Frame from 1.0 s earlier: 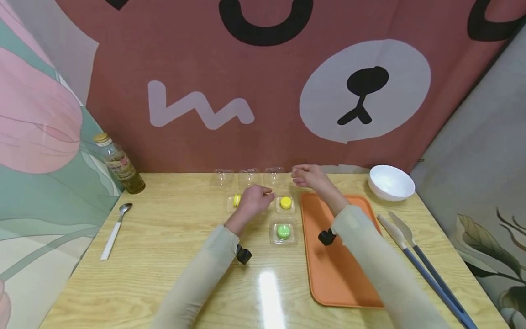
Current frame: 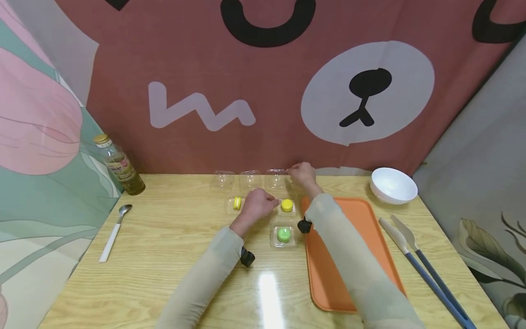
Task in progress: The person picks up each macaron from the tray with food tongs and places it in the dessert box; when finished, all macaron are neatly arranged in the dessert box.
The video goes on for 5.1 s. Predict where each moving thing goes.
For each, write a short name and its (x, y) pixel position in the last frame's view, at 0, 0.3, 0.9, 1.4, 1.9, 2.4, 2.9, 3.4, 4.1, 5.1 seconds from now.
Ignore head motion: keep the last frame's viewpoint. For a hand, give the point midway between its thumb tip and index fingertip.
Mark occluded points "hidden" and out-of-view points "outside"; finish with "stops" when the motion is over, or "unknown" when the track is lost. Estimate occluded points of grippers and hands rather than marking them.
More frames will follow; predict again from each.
clear plastic dessert box lid: (276, 179) (276, 179) (276, 179) (280, 177) (280, 177) (284, 181) (288, 186) (290, 189) stops
left hand: (281, 203) (279, 201) (277, 202) (276, 204) (276, 203) (278, 204) (278, 204) (278, 204) (280, 186) (282, 192)
right hand: (291, 170) (288, 177) (289, 176) (293, 173) (293, 172) (298, 177) (303, 183) (305, 186) (304, 186) (298, 184)

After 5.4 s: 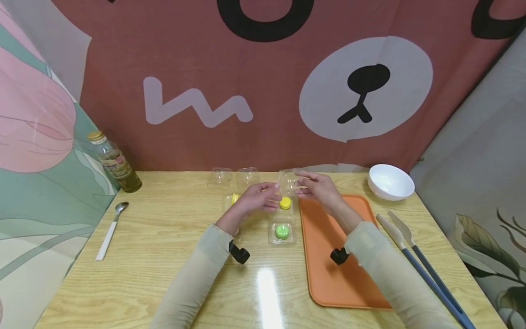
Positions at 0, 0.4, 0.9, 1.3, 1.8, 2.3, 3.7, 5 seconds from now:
clear plastic dessert box lid: (288, 182) (288, 183) (286, 185) (286, 182) (286, 186) (285, 190) (284, 197) (285, 200)
left hand: (282, 186) (282, 183) (281, 185) (279, 181) (283, 184) (284, 188) (280, 194) (282, 200)
right hand: (299, 176) (298, 176) (295, 178) (298, 174) (296, 182) (296, 185) (292, 194) (293, 200)

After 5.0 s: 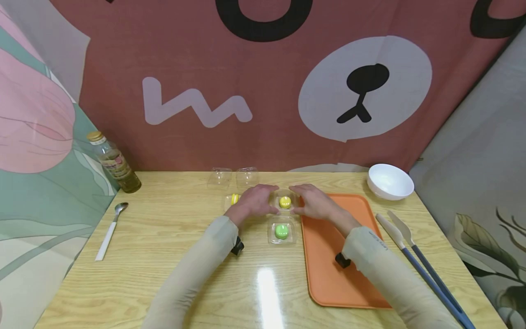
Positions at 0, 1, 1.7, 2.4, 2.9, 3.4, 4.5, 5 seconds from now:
left hand: (281, 199) (282, 200) (282, 200) (281, 199) (284, 197) (284, 198) (256, 181) (219, 184)
right hand: (292, 200) (292, 200) (292, 201) (292, 201) (291, 198) (292, 199) (288, 187) (277, 176)

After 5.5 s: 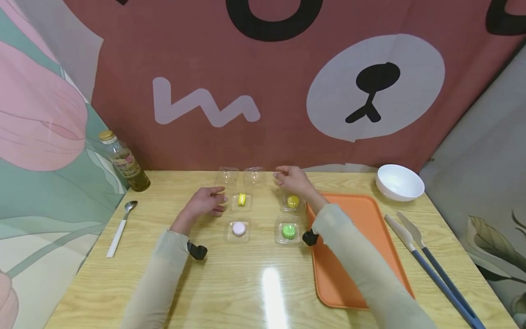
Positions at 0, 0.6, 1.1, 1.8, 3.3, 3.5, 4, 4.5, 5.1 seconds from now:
left hand: (227, 193) (232, 196) (233, 196) (235, 196) (238, 194) (231, 187) (236, 177) (241, 180) (243, 180)
right hand: (277, 171) (271, 169) (271, 171) (267, 175) (270, 170) (270, 172) (270, 174) (265, 179) (266, 178)

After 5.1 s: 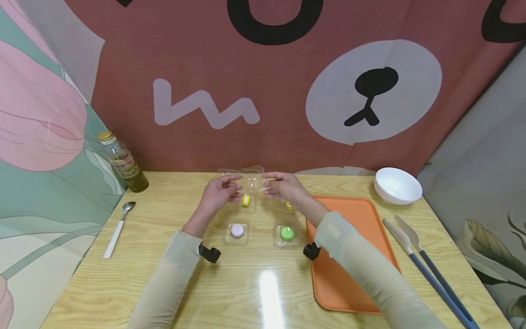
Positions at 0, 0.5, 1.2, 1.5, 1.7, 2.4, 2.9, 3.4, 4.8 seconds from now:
clear plastic dessert box lid: (252, 178) (251, 179) (250, 180) (252, 179) (251, 180) (249, 180) (249, 186) (247, 192) (246, 200)
left hand: (242, 181) (241, 177) (241, 171) (249, 175) (249, 176) (247, 177) (247, 182) (245, 187) (243, 197)
right hand: (265, 180) (265, 176) (264, 175) (265, 173) (265, 174) (261, 175) (258, 182) (254, 189) (252, 198)

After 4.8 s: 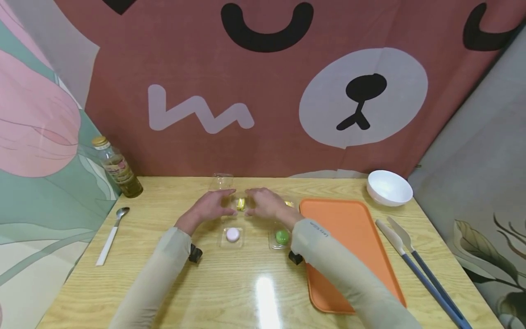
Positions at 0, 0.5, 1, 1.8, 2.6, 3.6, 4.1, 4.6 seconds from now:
left hand: (238, 201) (238, 202) (238, 202) (238, 201) (218, 181) (208, 181) (210, 184) (210, 185)
right hand: (247, 202) (247, 202) (247, 202) (247, 202) (245, 195) (244, 220) (243, 223) (242, 224)

